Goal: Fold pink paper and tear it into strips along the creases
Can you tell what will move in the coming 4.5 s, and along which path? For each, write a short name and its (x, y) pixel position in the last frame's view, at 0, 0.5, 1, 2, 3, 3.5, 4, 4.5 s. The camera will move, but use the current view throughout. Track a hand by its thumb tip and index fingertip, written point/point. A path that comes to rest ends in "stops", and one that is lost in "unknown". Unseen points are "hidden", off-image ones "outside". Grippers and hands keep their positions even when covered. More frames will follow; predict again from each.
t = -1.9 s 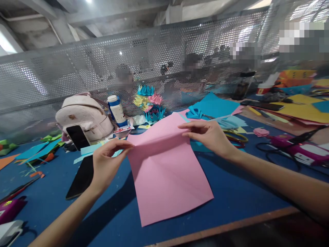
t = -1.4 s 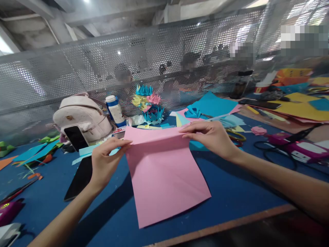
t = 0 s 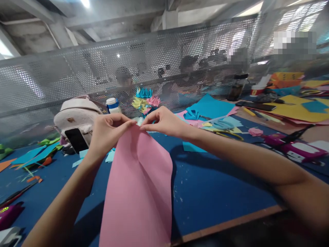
large pink paper sheet: (139, 187) (120, 176) (146, 157) (166, 156) (170, 148) (167, 147) (169, 153) (181, 180)
left hand: (135, 122)/(134, 125) (121, 115)/(120, 120) (118, 116)/(119, 120) (159, 123)/(158, 126) (129, 138)/(130, 142) (131, 138)/(130, 143) (149, 139)/(147, 139) (153, 147)/(142, 159)
right hand: (141, 129)/(140, 131) (154, 139)/(153, 140) (175, 120)/(178, 123) (160, 119)/(161, 121) (174, 106)/(176, 109) (173, 109)/(175, 112) (165, 113)/(168, 117) (164, 125)/(166, 127)

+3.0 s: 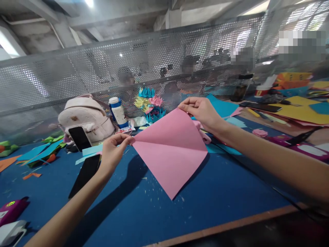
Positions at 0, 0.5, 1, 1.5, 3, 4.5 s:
large pink paper sheet: (172, 148) (170, 147) (171, 152) (184, 180) (174, 178) (168, 159)
left hand: (132, 137)/(133, 140) (134, 137)/(132, 142) (152, 138)/(150, 138) (156, 146)/(145, 158) (152, 154)/(141, 163) (151, 138)/(148, 144)
right hand: (177, 106)/(179, 109) (176, 108)/(178, 112) (168, 113)/(171, 117) (166, 125)/(169, 127) (157, 145)/(157, 147) (162, 126)/(167, 127)

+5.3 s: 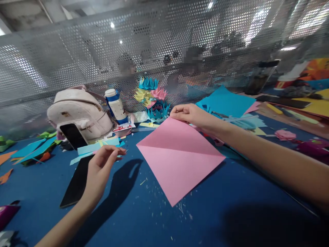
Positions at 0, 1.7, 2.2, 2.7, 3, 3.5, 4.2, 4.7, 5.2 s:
large pink paper sheet: (178, 156) (165, 181) (165, 181) (166, 185) (167, 190) (169, 193) (200, 223) (203, 219) (191, 201)
left hand: (119, 150)/(120, 151) (145, 153)/(135, 161) (145, 154)/(143, 160) (145, 156)/(141, 163) (146, 157)/(141, 164) (149, 159)/(147, 167) (150, 171)/(150, 159) (156, 166)/(157, 164) (159, 165)/(156, 171)

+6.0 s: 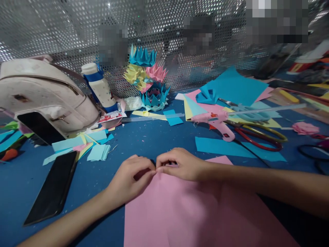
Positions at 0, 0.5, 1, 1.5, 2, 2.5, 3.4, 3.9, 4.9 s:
large pink paper sheet: (195, 209) (190, 203) (190, 200) (192, 201) (190, 198) (189, 196) (198, 191) (188, 189) (192, 194)
pink paper strip: hidden hidden hidden hidden hidden hidden (140, 197) (133, 187) (130, 196)
left hand: (154, 169)/(154, 177) (143, 156)/(137, 163) (139, 156)/(132, 166) (134, 162)/(123, 174) (136, 168)/(125, 179) (133, 171)/(124, 182) (133, 185)/(126, 195) (129, 177)/(127, 182) (128, 184)/(129, 184)
right hand: (159, 170)/(161, 175) (158, 171)/(150, 149) (158, 178)/(148, 150) stops

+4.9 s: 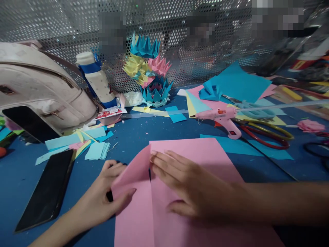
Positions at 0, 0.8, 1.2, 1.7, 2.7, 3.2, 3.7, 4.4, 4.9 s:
large pink paper sheet: (200, 196) (196, 188) (197, 188) (194, 186) (192, 185) (191, 186) (199, 190) (195, 188) (195, 188)
pink paper strip: (134, 198) (130, 182) (129, 181) (129, 179) (126, 178) (126, 181) (130, 164) (231, 218) (219, 211)
left hand: (131, 185)/(131, 185) (129, 176)/(122, 190) (128, 176)/(116, 192) (126, 187)/(121, 195) (121, 195)/(117, 204) (119, 199)/(113, 206) (121, 185)/(122, 189) outside/(195, 227) (177, 220)/(172, 181)
right hand: (164, 205)/(149, 165) (163, 204)/(149, 163) (164, 205)/(150, 164) (169, 230)/(149, 179) (171, 245)/(147, 187) (170, 243)/(148, 188) (164, 198)/(149, 163) (192, 172)/(210, 176) (189, 174)/(177, 166)

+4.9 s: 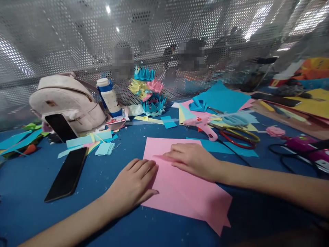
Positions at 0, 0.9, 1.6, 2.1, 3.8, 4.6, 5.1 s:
pink paper strip: (190, 187) (187, 180) (187, 180) (187, 179) (152, 135) (154, 132) (155, 132)
left hand: (161, 194)/(159, 168) (156, 185)/(157, 166) (154, 183)/(157, 166) (153, 182)/(156, 166) (139, 141)/(141, 137) (151, 145)/(155, 133) (151, 143)/(155, 132)
right hand: (171, 162)/(164, 158) (175, 166)/(165, 167) (174, 167)/(167, 169) (174, 167)/(169, 170) unknown

